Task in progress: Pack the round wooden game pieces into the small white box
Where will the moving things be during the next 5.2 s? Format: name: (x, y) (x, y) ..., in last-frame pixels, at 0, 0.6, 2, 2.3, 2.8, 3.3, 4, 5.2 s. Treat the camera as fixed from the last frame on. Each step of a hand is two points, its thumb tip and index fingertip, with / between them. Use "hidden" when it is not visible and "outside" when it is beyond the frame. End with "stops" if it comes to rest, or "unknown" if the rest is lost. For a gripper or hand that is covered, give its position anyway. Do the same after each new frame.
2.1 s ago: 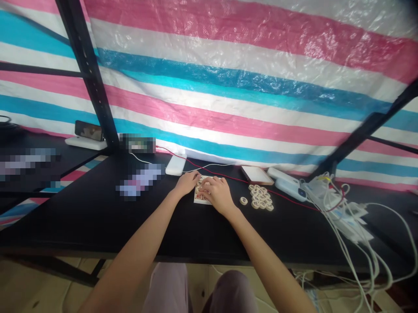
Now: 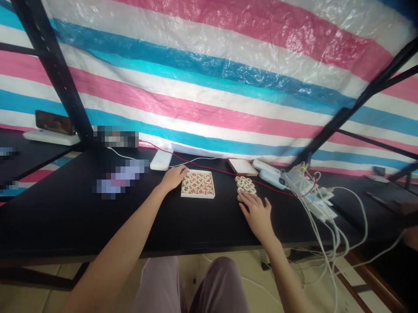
round wooden game piece: (240, 197) (223, 194) (195, 174) (194, 174) (194, 174) hidden hidden hidden
round wooden game piece: hidden hidden (241, 191) (241, 191) (240, 196) (223, 184) (194, 179) hidden
left hand: (188, 170)/(188, 172) (188, 169)/(188, 172) (188, 170)/(189, 173) (187, 169)/(189, 172) (187, 170)/(189, 172) (187, 169)/(188, 172) (188, 170)/(189, 173) outside/(290, 293)
right hand: (244, 203)/(238, 194) (222, 193)/(222, 192) (198, 174)/(196, 176) (212, 171)/(209, 169) (242, 199)/(240, 193) (225, 184)/(223, 182) (195, 182)/(198, 182) (237, 178)/(233, 172)

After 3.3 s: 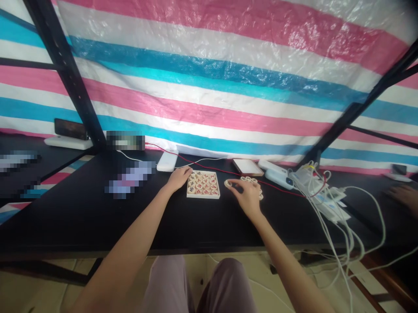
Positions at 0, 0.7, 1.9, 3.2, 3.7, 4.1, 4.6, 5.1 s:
round wooden game piece: (227, 183) (198, 179) hidden hidden hidden hidden hidden hidden
round wooden game piece: hidden hidden hidden (235, 189) (201, 183) stops
left hand: (192, 169)/(193, 172) (192, 170)/(193, 173) outside/(296, 294) outside/(315, 306) (262, 302)/(280, 279) unknown
right hand: (229, 184)/(227, 182) (199, 182)/(202, 182) (241, 177)/(237, 172) (235, 187)/(234, 186) (203, 182)/(202, 181) (201, 185)/(201, 186) (205, 186)/(201, 183) (251, 204)/(251, 196)

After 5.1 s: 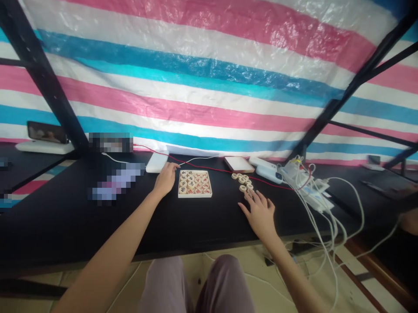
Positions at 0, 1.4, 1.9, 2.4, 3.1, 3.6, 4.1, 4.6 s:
round wooden game piece: (247, 196) (190, 190) (190, 192) (190, 192) hidden hidden hidden hidden
round wooden game piece: hidden (236, 191) (243, 195) (215, 186) (197, 174) (197, 175) hidden hidden
round wooden game piece: hidden hidden hidden hidden (232, 177) (232, 179) (232, 181) (204, 177)
left hand: (172, 170)/(179, 168) (180, 173)/(181, 174) (180, 171)/(181, 173) stops
right hand: (242, 201)/(242, 193) (194, 191)/(189, 192) (243, 197)/(243, 191) (215, 188)/(219, 190) (196, 175)/(195, 177) (231, 182)/(230, 177) (232, 183)/(230, 180) (206, 176)/(207, 175)

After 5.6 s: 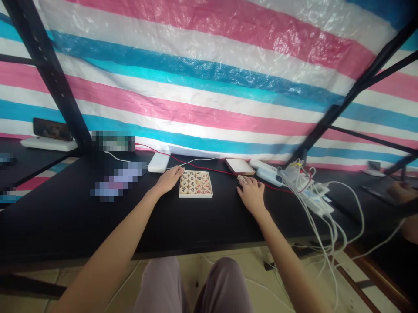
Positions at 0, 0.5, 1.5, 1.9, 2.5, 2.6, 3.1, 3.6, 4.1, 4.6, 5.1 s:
round wooden game piece: (240, 189) (230, 192) (199, 185) (199, 185) hidden hidden hidden hidden hidden hidden hidden
round wooden game piece: hidden hidden (251, 195) (251, 195) (211, 191) (202, 191) (200, 191) (198, 191) hidden hidden hidden
round wooden game piece: hidden hidden hidden hidden hidden hidden (250, 189) (247, 189) (234, 192) (207, 175) (206, 174)
left hand: (184, 169)/(183, 173) (184, 169)/(184, 174) (184, 170)/(184, 170) (183, 169)/(181, 164) (183, 170)/(181, 167) (184, 170)/(181, 167) (185, 170)/(184, 169) (185, 170)/(184, 170) stops
right hand: (240, 185)/(239, 180) (232, 193)/(226, 188) (199, 187)/(198, 185) (247, 195)/(246, 187) (213, 193)/(215, 192) (205, 190)/(208, 190) (205, 191)/(202, 192) (246, 188)/(244, 182) (233, 191)/(234, 190) (207, 173)/(207, 175) (229, 176)/(228, 172)

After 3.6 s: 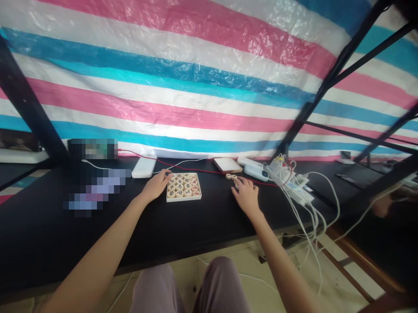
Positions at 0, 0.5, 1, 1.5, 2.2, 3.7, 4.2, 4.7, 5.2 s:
round wooden game piece: (234, 188) (223, 191) (195, 177) (194, 176) hidden hidden hidden hidden hidden
round wooden game piece: hidden hidden (230, 176) (222, 178) (212, 181) (195, 180) hidden hidden hidden
round wooden game piece: hidden hidden hidden hidden hidden (233, 179) (202, 182) (196, 188) (196, 187)
right hand: (234, 187)/(232, 181) (221, 191)/(223, 190) (194, 176)/(196, 177) (217, 177)/(216, 173) (212, 182)/(214, 183) (235, 179)/(234, 178) (205, 180)/(205, 177) (197, 185)/(198, 187) (213, 179)/(210, 177)

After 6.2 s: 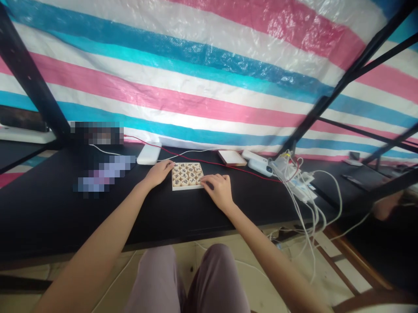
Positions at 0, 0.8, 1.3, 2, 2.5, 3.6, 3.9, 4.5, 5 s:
yellow printed box lid: (232, 158) (232, 158) (232, 158) (226, 161) (188, 171) (188, 179) (187, 178) (190, 169) (232, 155)
left hand: (174, 164)/(175, 167) (169, 163)/(170, 158) (162, 166)/(166, 162) (168, 170)/(166, 159) (162, 171)/(151, 163) (169, 162)/(166, 160) (174, 166)/(174, 165) (171, 155)/(170, 146) (167, 158)/(170, 155)
right hand: (201, 183)/(201, 183) (211, 182)/(205, 180) (228, 173)/(223, 166) (237, 167)/(235, 159) (200, 157)/(196, 158) (202, 165)/(199, 161) (204, 164)/(201, 167) (203, 162)/(200, 153) (229, 165)/(221, 163)

